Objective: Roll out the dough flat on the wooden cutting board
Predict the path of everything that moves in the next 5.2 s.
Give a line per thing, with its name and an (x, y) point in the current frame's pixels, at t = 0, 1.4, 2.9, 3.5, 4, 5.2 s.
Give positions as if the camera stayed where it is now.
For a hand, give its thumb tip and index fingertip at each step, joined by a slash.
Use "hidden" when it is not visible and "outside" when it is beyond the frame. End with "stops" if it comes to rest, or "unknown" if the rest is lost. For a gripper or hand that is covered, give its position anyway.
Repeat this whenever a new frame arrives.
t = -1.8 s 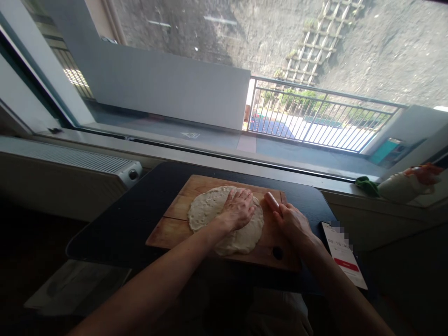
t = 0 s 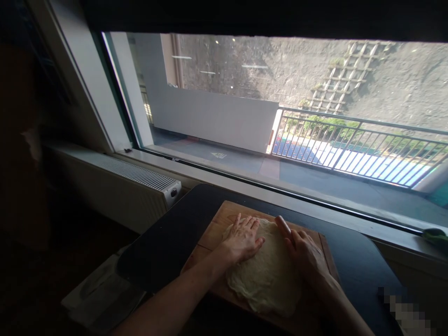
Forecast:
left hand: (266, 240)/(261, 222) (258, 240)/(255, 226) (229, 253)/(235, 235) (236, 274)/(236, 247) (238, 269)/(234, 242) (250, 243)/(248, 229)

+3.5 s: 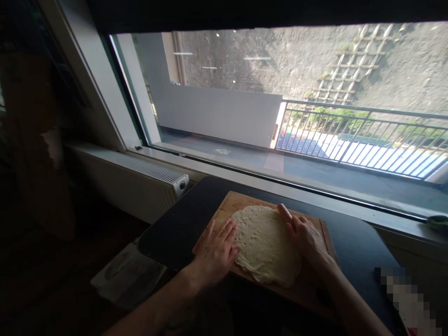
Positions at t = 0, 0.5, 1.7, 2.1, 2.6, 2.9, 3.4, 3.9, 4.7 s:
wooden rolling pin: (286, 214) (286, 214) (286, 215) (286, 213) (287, 214) (291, 213) (305, 221) stops
left hand: (241, 250)/(241, 229) (243, 246)/(238, 225) (253, 225)/(251, 214) (254, 227)/(253, 213) (265, 226)/(260, 210) (264, 228)/(260, 212) (291, 233)/(286, 216) (298, 231)/(294, 218) (290, 222)/(288, 216)
right hand: (290, 224)/(288, 218) (290, 224)/(288, 216) (290, 223)/(290, 221) (290, 224)/(290, 222) (290, 224)/(289, 223) (294, 221)/(293, 220) (309, 232)/(309, 231) (308, 232)/(308, 228) (309, 233)/(307, 228)

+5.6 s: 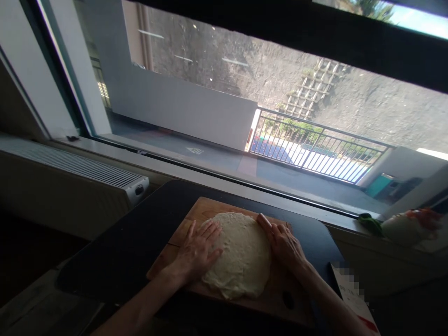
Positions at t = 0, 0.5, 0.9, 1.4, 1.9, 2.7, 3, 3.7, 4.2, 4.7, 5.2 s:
wooden rolling pin: (265, 225) (269, 235) (284, 247) (284, 250) (283, 242) (272, 229) (280, 242) (288, 260) (282, 262) (306, 291) (297, 283)
left hand: (221, 250)/(224, 230) (219, 247)/(222, 231) (220, 248)/(223, 232) (220, 249)/(222, 232) (220, 247)/(222, 232) (221, 248)/(222, 231) (222, 246)/(223, 231) (257, 244)/(262, 233) (250, 250)/(254, 237) stops
right hand: (273, 239)/(270, 232) (273, 241)/(273, 241) (264, 223)/(266, 218) (261, 224)/(265, 218) (273, 228)/(272, 222) (278, 244)/(276, 231) (286, 259)/(284, 243) (292, 284)/(289, 265) (292, 288)/(285, 266) (295, 302)/(277, 284) (292, 301)/(275, 285)

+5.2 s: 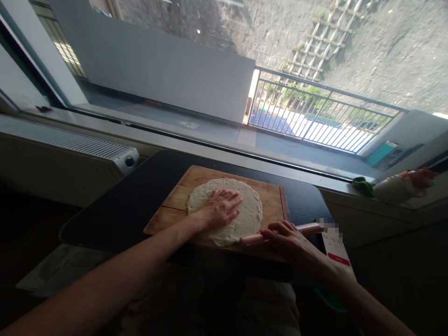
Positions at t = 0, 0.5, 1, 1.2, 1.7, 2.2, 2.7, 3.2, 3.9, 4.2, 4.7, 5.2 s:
wooden rolling pin: (281, 234) (283, 246) (279, 252) (276, 251) (266, 245) (279, 246) (286, 251) (290, 250) (284, 246) (285, 247) (291, 251) (279, 246)
left hand: (239, 212)/(244, 202) (216, 211)/(219, 196) unknown
right hand: (276, 248)/(261, 236) (271, 253)/(255, 240) (262, 260)/(245, 244) (255, 258)/(239, 243) (247, 251)/(232, 237) (258, 249)/(242, 237) (270, 255)/(254, 240) (274, 250)/(257, 239) (270, 249)/(252, 240) (272, 250)/(255, 240) (277, 252)/(259, 239) (264, 251)/(246, 238)

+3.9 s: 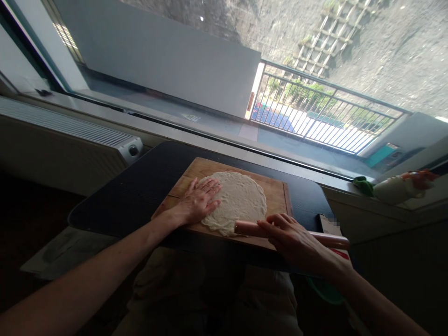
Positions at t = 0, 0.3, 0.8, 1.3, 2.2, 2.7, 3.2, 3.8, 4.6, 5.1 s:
wooden rolling pin: (290, 235) (290, 237) (296, 241) (285, 235) (307, 232) (295, 214) (267, 189) (262, 184) (275, 198) (274, 188)
right hand: (276, 238)/(258, 229) (277, 239)/(261, 229) (282, 242)/(265, 229) (269, 240)/(253, 227) (289, 224)/(280, 211) (287, 209)/(280, 202) (272, 200)/(269, 192) (267, 194)/(263, 185) (264, 189)/(258, 177) (264, 185)/(259, 176)

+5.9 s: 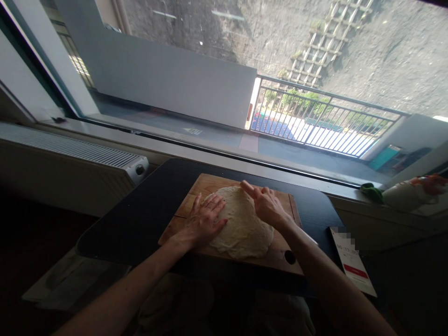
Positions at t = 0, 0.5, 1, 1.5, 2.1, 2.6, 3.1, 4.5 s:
wooden rolling pin: (274, 211) (263, 212) (257, 215) (253, 212) (250, 211) (255, 198) (256, 201) (273, 205)
left hand: (227, 219)/(229, 204) (200, 212)/(204, 207) stops
right hand: (260, 198)/(253, 189) (245, 205)/(238, 193) (237, 207)/(229, 196) (235, 204)/(228, 195) (234, 205)/(227, 194) (243, 197)/(238, 189) (242, 197)/(237, 188) (269, 198)/(264, 191)

